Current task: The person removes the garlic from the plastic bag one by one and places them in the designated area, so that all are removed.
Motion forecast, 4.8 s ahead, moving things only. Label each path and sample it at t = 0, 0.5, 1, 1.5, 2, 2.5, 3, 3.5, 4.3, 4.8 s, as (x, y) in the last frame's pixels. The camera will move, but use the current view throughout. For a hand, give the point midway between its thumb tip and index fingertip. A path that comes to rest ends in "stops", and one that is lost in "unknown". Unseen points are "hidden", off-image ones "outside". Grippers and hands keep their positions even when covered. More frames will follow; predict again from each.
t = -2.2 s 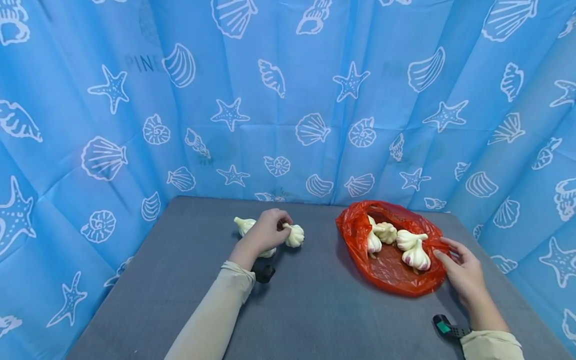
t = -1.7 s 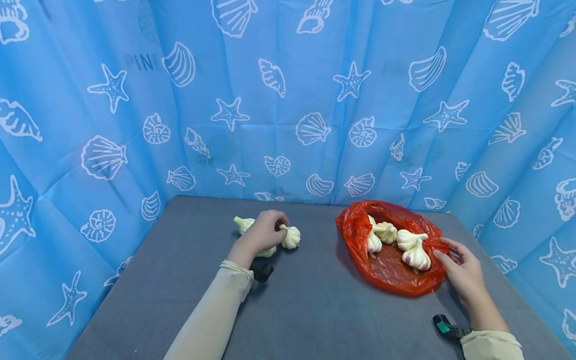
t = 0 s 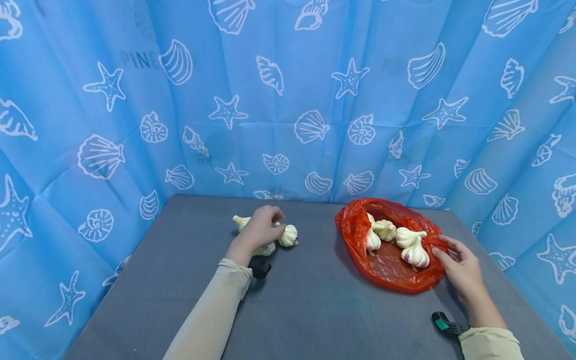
left hand: (291, 223) (311, 223) (337, 227) (363, 232) (388, 232) (406, 234) (420, 239) (429, 242) (427, 252) (427, 248)

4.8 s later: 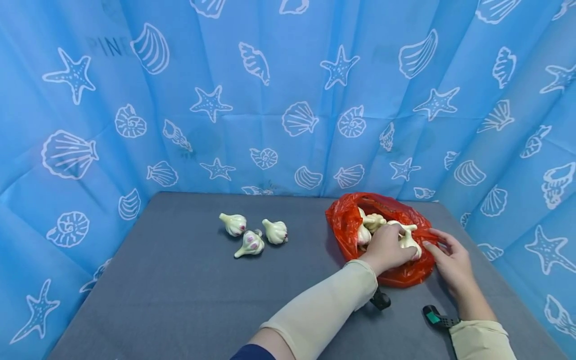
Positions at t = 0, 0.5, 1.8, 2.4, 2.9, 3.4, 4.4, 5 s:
purple-streaked garlic bulb: (410, 246) (416, 236) (288, 214) (225, 206) (205, 207) (202, 218) (208, 229) (210, 227)
left hand: (418, 243) (424, 231) (290, 209) (227, 203) (208, 203) (203, 214) (210, 225) (211, 222)

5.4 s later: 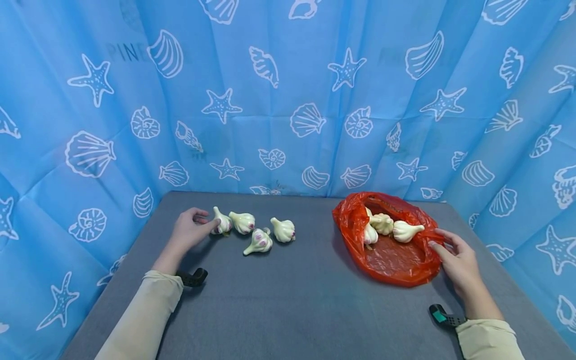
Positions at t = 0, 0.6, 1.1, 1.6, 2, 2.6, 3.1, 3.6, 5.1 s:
left hand: (219, 218) (231, 201) (264, 195) (309, 200) (339, 207) (368, 215) (393, 224) (395, 225) (378, 226)

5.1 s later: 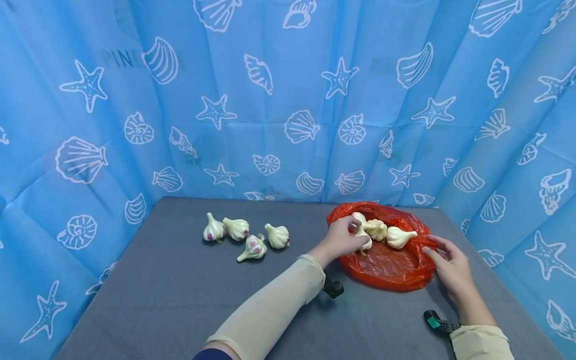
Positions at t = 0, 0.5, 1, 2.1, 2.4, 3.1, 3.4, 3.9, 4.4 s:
white garlic bulb: (364, 240) (363, 239) (363, 238) (368, 241) (373, 240) (378, 237) (377, 235) (360, 229) (333, 233)
left hand: (371, 232) (369, 230) (369, 231) (375, 234) (380, 233) (385, 230) (383, 226) (365, 220) (337, 222)

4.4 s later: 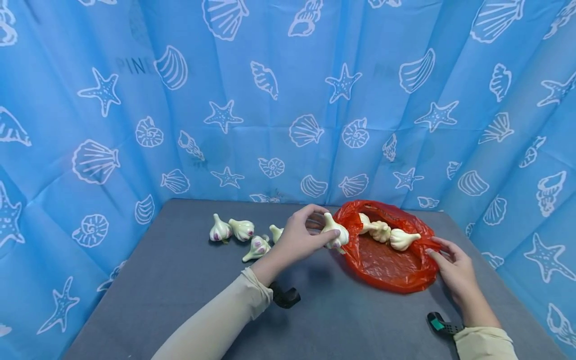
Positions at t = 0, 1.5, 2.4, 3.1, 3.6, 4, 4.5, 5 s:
white garlic bulb: (336, 234) (284, 271) (280, 272) (280, 264) stops
left hand: (340, 224) (292, 261) (289, 260) (290, 246) (320, 237) (350, 230) (374, 228) (381, 223)

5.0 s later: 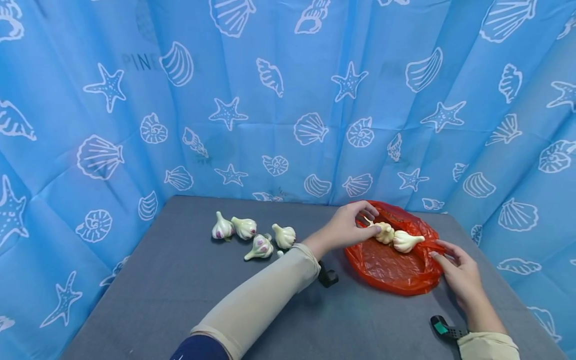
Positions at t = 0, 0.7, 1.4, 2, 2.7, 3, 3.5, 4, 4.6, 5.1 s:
white garlic bulb: (367, 223) (367, 223) (367, 223) (369, 221) (370, 223) (369, 224) (371, 223) (384, 222) (390, 223) (349, 224)
left hand: (385, 223) (388, 224) (385, 225) (382, 224) (376, 228) (376, 230) (378, 225) (391, 217) (394, 215) (351, 216)

